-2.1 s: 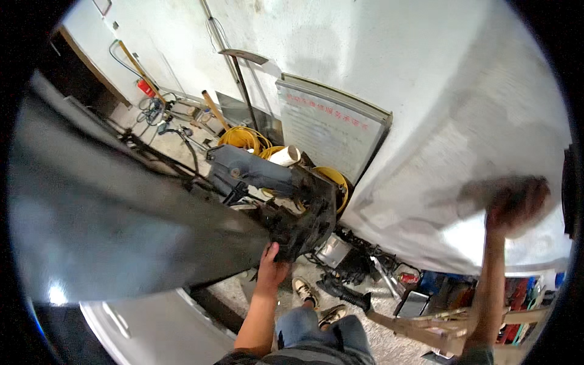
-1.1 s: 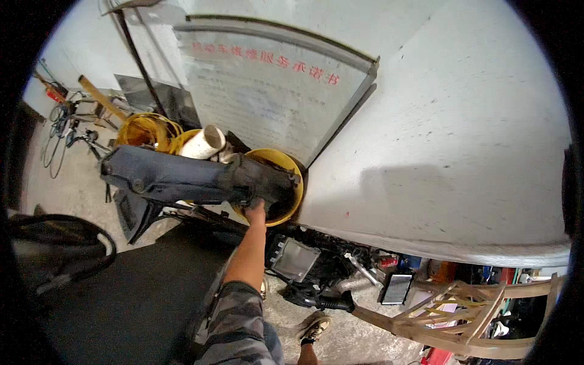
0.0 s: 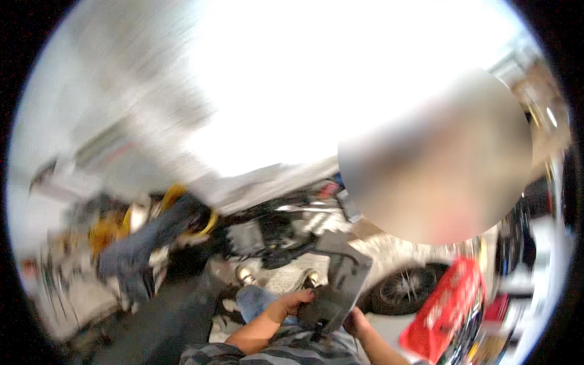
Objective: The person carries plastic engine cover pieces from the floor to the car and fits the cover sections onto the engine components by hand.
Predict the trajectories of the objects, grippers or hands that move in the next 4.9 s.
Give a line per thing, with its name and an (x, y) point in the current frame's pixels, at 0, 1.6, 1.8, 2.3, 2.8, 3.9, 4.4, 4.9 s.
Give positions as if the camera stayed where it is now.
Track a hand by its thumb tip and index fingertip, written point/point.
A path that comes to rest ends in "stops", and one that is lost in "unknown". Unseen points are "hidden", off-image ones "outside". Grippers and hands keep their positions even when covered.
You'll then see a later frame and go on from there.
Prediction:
large molded black engine cover: (319, 308) (486, 212) (484, 198) (497, 228) (505, 248) (489, 309) (491, 312) (486, 324)
small curved black engine cover with cutout: (345, 266) (477, 272) (480, 265) (485, 261) (468, 297) (483, 291) stops
left hand: (311, 298)/(320, 298) (490, 196)/(484, 206) (489, 186)/(483, 191) (500, 206)/(494, 206) (510, 245)/(506, 249) (495, 311)/(489, 313) (488, 311)/(485, 313) (488, 320)/(479, 332)
right hand: (346, 301)/(335, 300) (489, 272)/(488, 274) (491, 265)/(490, 267) (493, 265)/(492, 267) (471, 302)/(471, 301) (489, 292)/(485, 295) (502, 300)/(499, 302) (497, 312)/(495, 313)

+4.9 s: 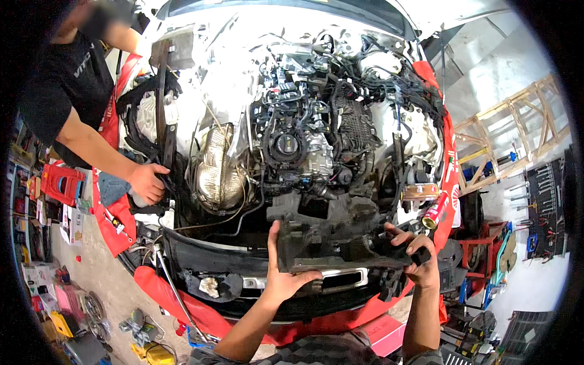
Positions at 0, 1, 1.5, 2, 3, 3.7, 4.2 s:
large molded black engine cover: (336, 237) (313, 160) (311, 170) (314, 172) (329, 239) (329, 233) (309, 165)
left hand: (321, 275)/(277, 224) (272, 176)/(264, 178) (273, 195)/(271, 194) (278, 206)/(275, 207) (284, 258)/(284, 260) (299, 250)/(284, 235) (288, 168)/(272, 165)
right hand: (409, 272)/(409, 252) (352, 144)/(352, 147) (346, 152)/(356, 150) (341, 158)/(356, 146) (391, 279)/(406, 266) (366, 241)/(376, 206) (334, 157)/(356, 151)

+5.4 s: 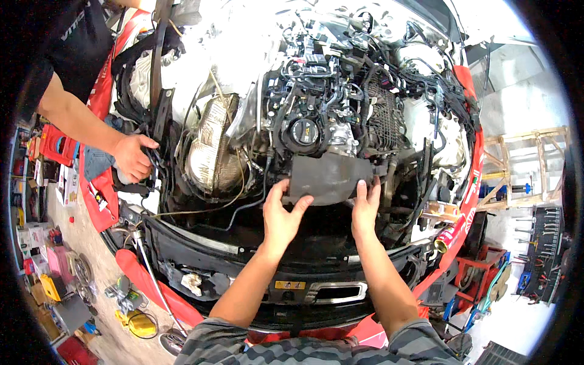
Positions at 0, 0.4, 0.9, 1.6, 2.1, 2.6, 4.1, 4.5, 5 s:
large molded black engine cover: (330, 179) (355, 249) (361, 284) (279, 274) (298, 309) (302, 317) stops
small curved black engine cover with cutout: (412, 272) hidden hidden (385, 279) (410, 320) (358, 274) (297, 139) (298, 144) (306, 216)
left hand: (312, 200)/(294, 187) (347, 301)/(358, 297) (331, 334)/(315, 338) (280, 332)/(281, 328) (357, 358)/(372, 347) (312, 316)/(315, 276) (253, 140)/(257, 119) (257, 151)/(258, 127) (272, 228)/(281, 214)
right hand: (364, 182)/(373, 175) (430, 224)/(400, 202) outside/(460, 311) (393, 277)/(415, 270) (394, 331)/(398, 317) (417, 270)/(442, 221) (339, 161)/(345, 140) (340, 163)/(347, 145) (345, 224)/(336, 197)

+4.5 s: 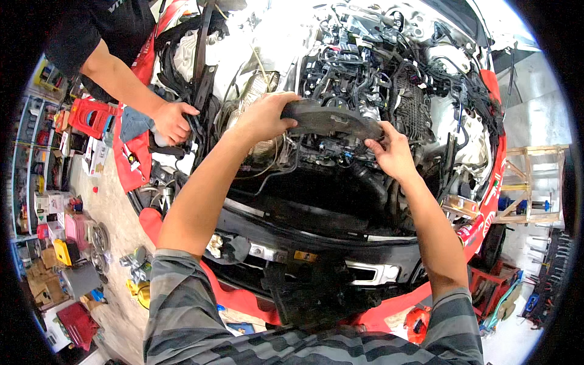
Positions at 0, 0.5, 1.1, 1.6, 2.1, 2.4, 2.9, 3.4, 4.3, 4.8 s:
small curved black engine cover with cutout: (330, 121) (333, 185) (341, 126) (320, 129) (317, 125) (321, 128) (344, 152) (346, 182) (351, 307) (379, 354)
left hand: (292, 123)/(295, 102) (300, 194)/(310, 180) (291, 125)/(293, 109) (296, 133)/(288, 107) (301, 129)/(281, 112) (304, 137)/(282, 118) (315, 166)/(306, 145) (303, 188)/(309, 176) (314, 317)/(310, 296) (343, 359)/(354, 358)
right hand: (368, 143)/(375, 128) (368, 201)/(361, 172) (378, 151)/(379, 137) (350, 143)/(348, 126) (346, 141)/(345, 125) (354, 146)/(354, 125) (370, 163)/(377, 144) (377, 189)/(382, 169) (377, 319)/(405, 305) (396, 351)/(417, 346)

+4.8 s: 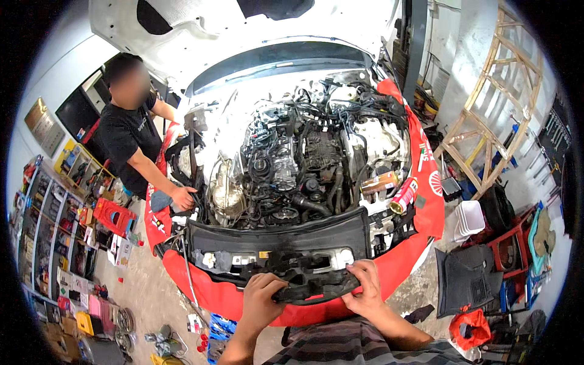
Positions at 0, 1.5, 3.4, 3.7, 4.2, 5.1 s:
small curved black engine cover with cutout: (315, 285) (376, 258) (269, 173) (270, 172) (266, 171) (334, 213)
left hand: (285, 296)/(286, 285) (379, 281)/(370, 270) (255, 182)/(257, 191) (257, 178)/(255, 184) (270, 180)/(247, 172) (248, 243)/(242, 215)
right hand: (343, 289)/(347, 267) (392, 282)/(387, 271) (297, 166)/(302, 167) (296, 163)/(298, 163) (284, 167)/(289, 161) (347, 186)/(359, 184)

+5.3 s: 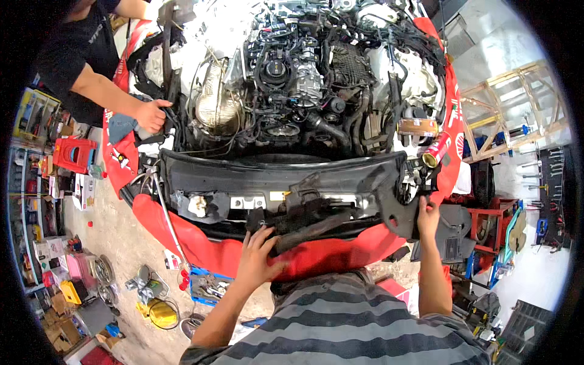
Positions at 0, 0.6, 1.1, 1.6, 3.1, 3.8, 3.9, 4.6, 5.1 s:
large molded black engine cover: (306, 219) (306, 188) (310, 181) (319, 187) (313, 134) (272, 211) (287, 206) (285, 207) (281, 146)
left hand: (288, 261)/(278, 235) (238, 195)/(259, 195) (228, 191)/(259, 183) (215, 182)/(258, 173) (297, 173)/(275, 155) (272, 194)/(245, 157) (240, 181)/(255, 155) (241, 172)/(266, 153) (276, 149)/(251, 113)
right hand: (421, 198)/(428, 202) (370, 214)/(369, 187) (371, 208)/(369, 197) (382, 210)/(384, 191) (358, 143)/(349, 101) (332, 269)/(317, 267) (342, 275)/(339, 276) (323, 251)/(333, 226) (316, 165)/(315, 149)

